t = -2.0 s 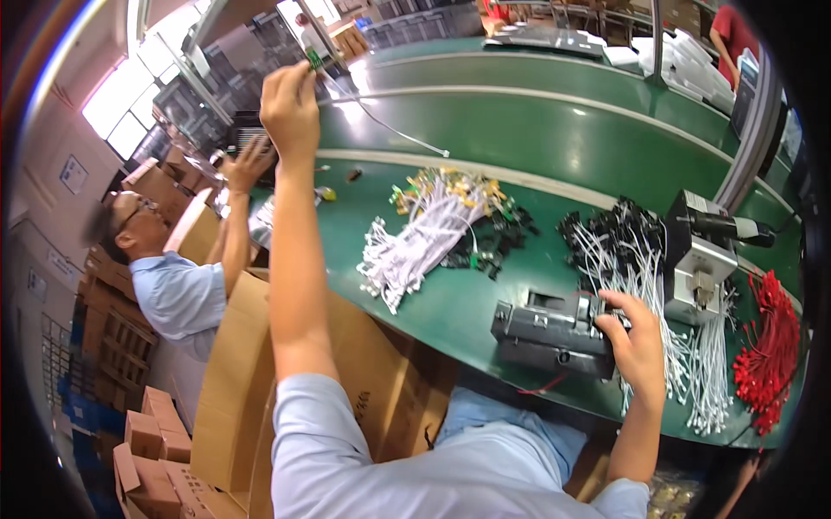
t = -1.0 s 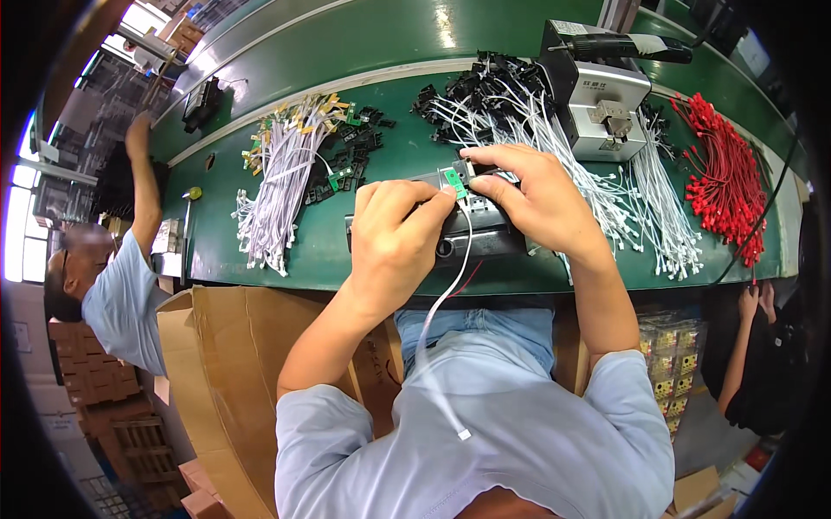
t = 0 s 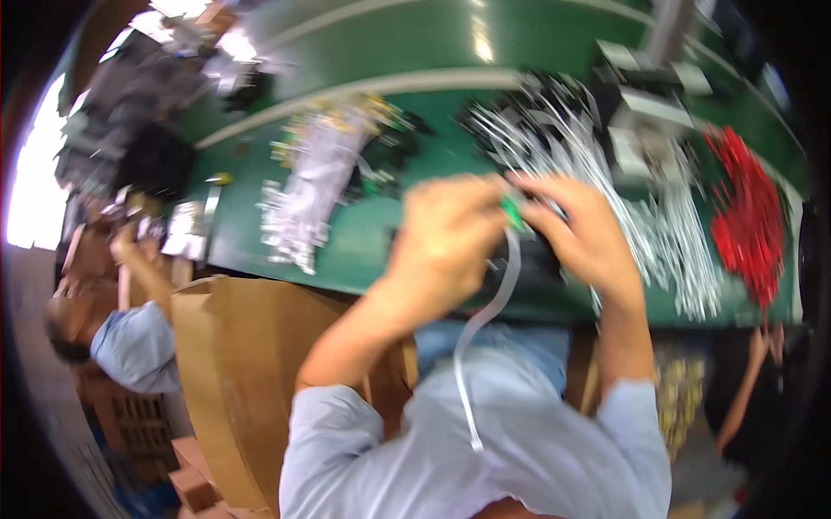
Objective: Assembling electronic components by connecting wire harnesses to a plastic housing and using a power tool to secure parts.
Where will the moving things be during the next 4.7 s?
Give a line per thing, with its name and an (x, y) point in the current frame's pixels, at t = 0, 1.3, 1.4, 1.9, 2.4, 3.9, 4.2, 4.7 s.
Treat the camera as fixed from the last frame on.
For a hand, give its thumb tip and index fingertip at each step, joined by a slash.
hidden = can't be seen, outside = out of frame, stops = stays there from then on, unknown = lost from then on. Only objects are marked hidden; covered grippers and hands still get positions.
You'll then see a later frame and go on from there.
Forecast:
black plastic housing with heat sink: (500, 253) (533, 231) (542, 229) (527, 252) (510, 238) (507, 254) (508, 252) (517, 233)
green circuit board with white ribbon cable: (478, 318) (491, 302) (498, 299) (487, 323) (481, 312) (479, 319) (480, 320) (488, 312)
electric screwdriver: (656, 78) (729, 117) (731, 125) (722, 111) (516, 58) (536, 108) (527, 117) (677, 54)
left hand: (496, 232)/(510, 218) (491, 217)/(503, 204) (496, 213)/(510, 201) (502, 234)/(519, 223) (499, 219)/(510, 208) (497, 234)/(512, 217) (495, 234)/(514, 217) (497, 210)/(496, 149)

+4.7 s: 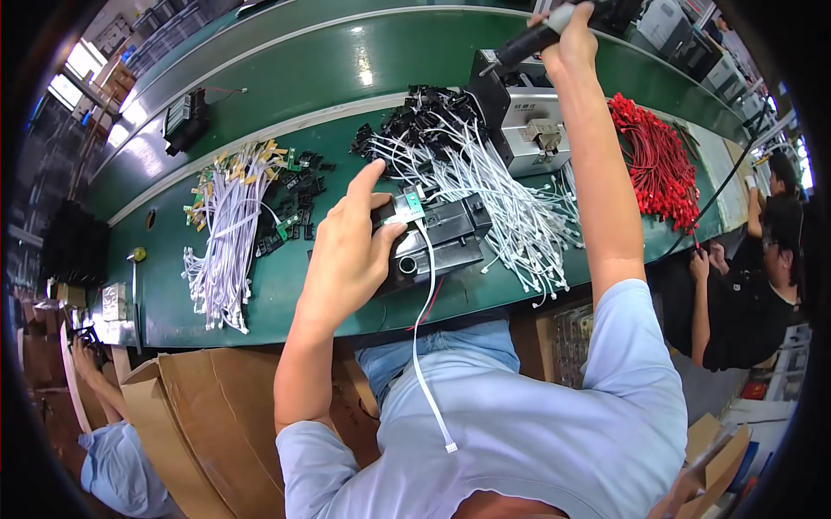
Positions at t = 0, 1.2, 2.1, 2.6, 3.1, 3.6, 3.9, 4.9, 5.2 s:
black plastic housing with heat sink: (422, 240) (359, 32) (385, 39) stops
green circuit board with white ribbon cable: (419, 320) (416, 53) hidden hidden hidden hidden hidden hidden hidden
electric screwdriver: (543, 34) (542, 62) stops
small black plastic clip: hidden hidden hidden hidden (361, 203) (437, 212) (411, 268) (333, 310) (408, 282)
white wire with black switch: hidden hidden hidden hidden (600, 112) (519, 221) (458, 269) (383, 288) (397, 287)
left hand: (397, 225)/(383, 168) (272, 57)/(226, 18) (307, 172)/(306, 170) (345, 167)/(347, 156) (358, 205)/(356, 188) (437, 217)/(420, 177) (416, 272)/(392, 228) (340, 314)/(321, 293) (410, 285)/(412, 269)
right hand: (589, 8)/(558, 5) outside (303, 82)/(305, 73) (561, 145)/(566, 150) (607, 119)/(605, 123) (523, 206)/(513, 205) (454, 254)/(450, 253) (428, 295)/(425, 279) (442, 310)/(426, 282)

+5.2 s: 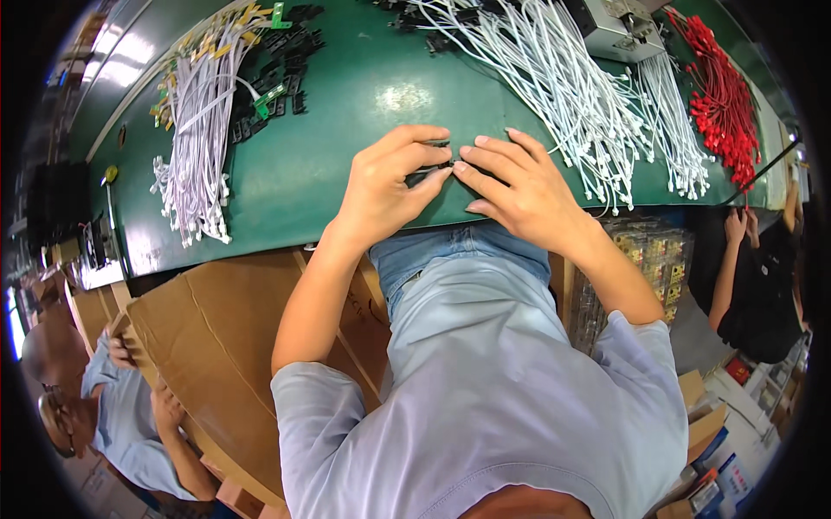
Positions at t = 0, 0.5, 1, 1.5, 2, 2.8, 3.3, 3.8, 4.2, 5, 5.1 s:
black plastic housing with heat sink: hidden hidden hidden hidden outside outside outside (484, 133) (482, 153) (476, 160) (462, 162)
small black plastic clip: (439, 166) (446, 168) (460, 163) (450, 167) (489, 195) (555, 172) (666, 154) (618, 30) (507, 99) (536, 102) (524, 99)
white wire with black switch: (422, 171) (416, 176) (421, 177) (428, 178) (419, 216) (518, 207) (594, 203) (763, 244) (621, 237) (601, 235) (598, 233)
left hand: (441, 170)/(446, 149) (438, 181)/(436, 115) (440, 180)/(477, 116) (449, 189)/(449, 129) outside outside (138, 43)/outside (400, 206)/(464, 98) (409, 219)/(461, 142) (385, 175)/(382, 46) (218, 68)/(223, 44)
right hand: (479, 206)/(463, 167) (476, 212)/(464, 173) (472, 211)/(450, 176) (457, 181)/(472, 151) (474, 206)/(480, 188) (553, 180)/(522, 148) (681, 175)/(650, 118) (638, 58)/(622, 9) (522, 119)/(507, 67) (545, 127)/(538, 79) (534, 124)/(526, 75)

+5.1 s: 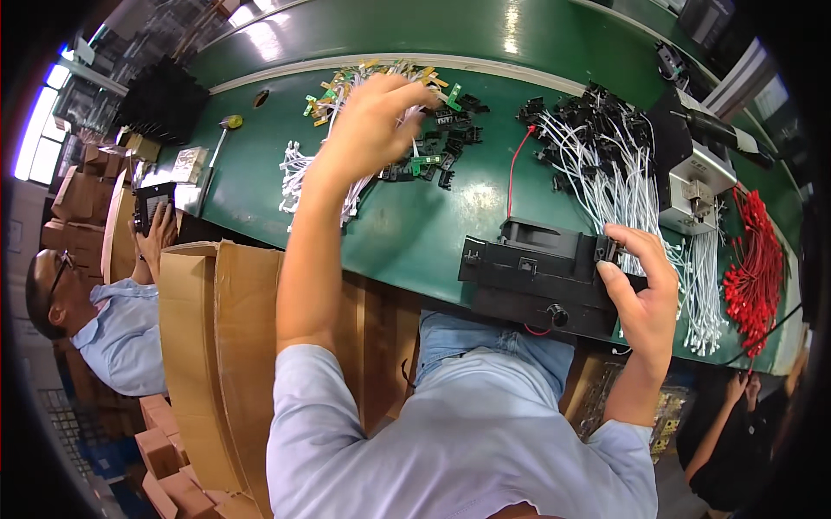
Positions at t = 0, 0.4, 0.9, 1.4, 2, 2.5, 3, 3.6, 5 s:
electric screwdriver: (725, 135) (725, 135) (725, 135) (725, 135) (725, 135) (725, 135) (725, 135) (725, 135) (754, 211)
black plastic housing with heat sink: (543, 276) (542, 269) (542, 270) (538, 262) (562, 283) (566, 288) (568, 283) (569, 277) (582, 276)
small black plastic clip: (606, 249) (602, 239) (602, 236) (588, 227) (595, 232) (594, 232) (596, 233) (598, 233) hidden
green circuit board with white ribbon cable: hidden hidden (302, 109) (446, 373) (589, 347) (586, 349) (558, 350) (562, 347) (564, 336)
left hand: (415, 117)/(429, 101) (422, 162)/(429, 147) (311, 56)/(307, 44) (251, 187)/(258, 120) (549, 270)/(585, 254) (561, 272)/(587, 255) (548, 273)/(580, 252) (553, 265)/(580, 245) (549, 247)/(580, 239)
right hand: (605, 268)/(613, 234) (601, 259)/(610, 225) (601, 256)/(608, 223) (595, 246)/(598, 214) (601, 253)/(601, 218) (600, 255)/(601, 220) unknown

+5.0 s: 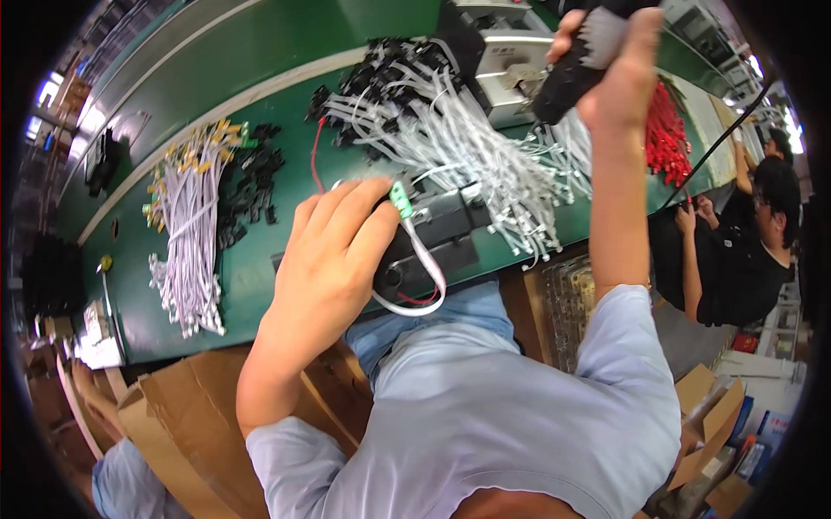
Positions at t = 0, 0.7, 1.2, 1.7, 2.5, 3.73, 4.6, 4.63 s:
electric screwdriver: (587, 54) (376, 99) (385, 104) (399, 93) (538, 4) stops
black plastic housing with heat sink: (409, 243) (404, 255) (406, 257) (406, 252) (403, 219) (278, 1) (314, 9) (314, 9)
green circuit board with white ribbon cable: (426, 309) (441, 304) (448, 308) (442, 296) outside stops
left hand: (366, 233)/(387, 209) (377, 245)/(394, 215) (388, 250)/(396, 220) (381, 243)/(392, 215) (398, 273)/(358, 117) (279, 147)/(274, 132) (286, 168)/(282, 159) (293, 175)/(288, 165)

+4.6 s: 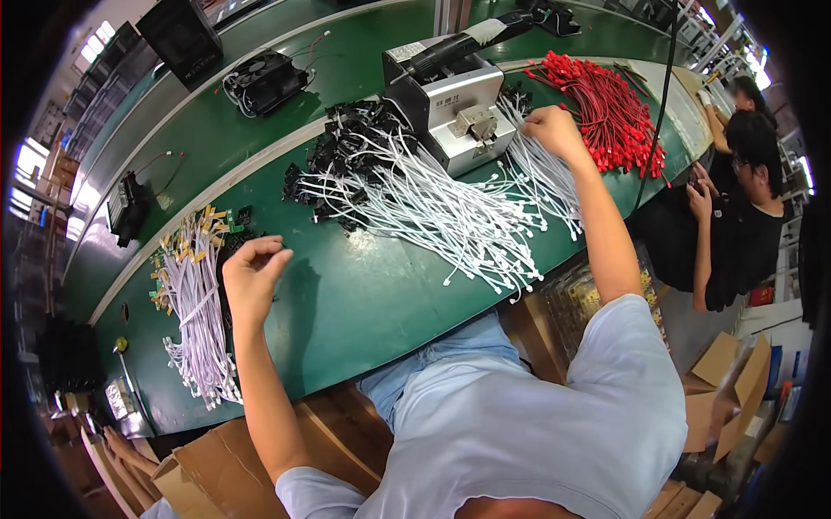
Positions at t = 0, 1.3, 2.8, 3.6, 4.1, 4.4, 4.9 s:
small black plastic clip: hidden (369, 275) (367, 319) (370, 321) (373, 314) (377, 329) (417, 326)
white wire with black switch: hidden (443, 296) (308, 373) (306, 374) (311, 367) (321, 381) (379, 371)
left hand: (280, 254)/(274, 244) (378, 285)/(343, 242) (370, 330)/(357, 302) (371, 331)/(353, 288) (369, 327)/(364, 296) (378, 335)/(357, 312) (193, 200)/(172, 193)
right hand: (524, 124)/(531, 122) (474, 232)/(468, 229) (408, 336)/(379, 316) (407, 328)/(376, 319) (401, 329)/(367, 321) (389, 332)/(386, 306) (412, 331)/(408, 320)

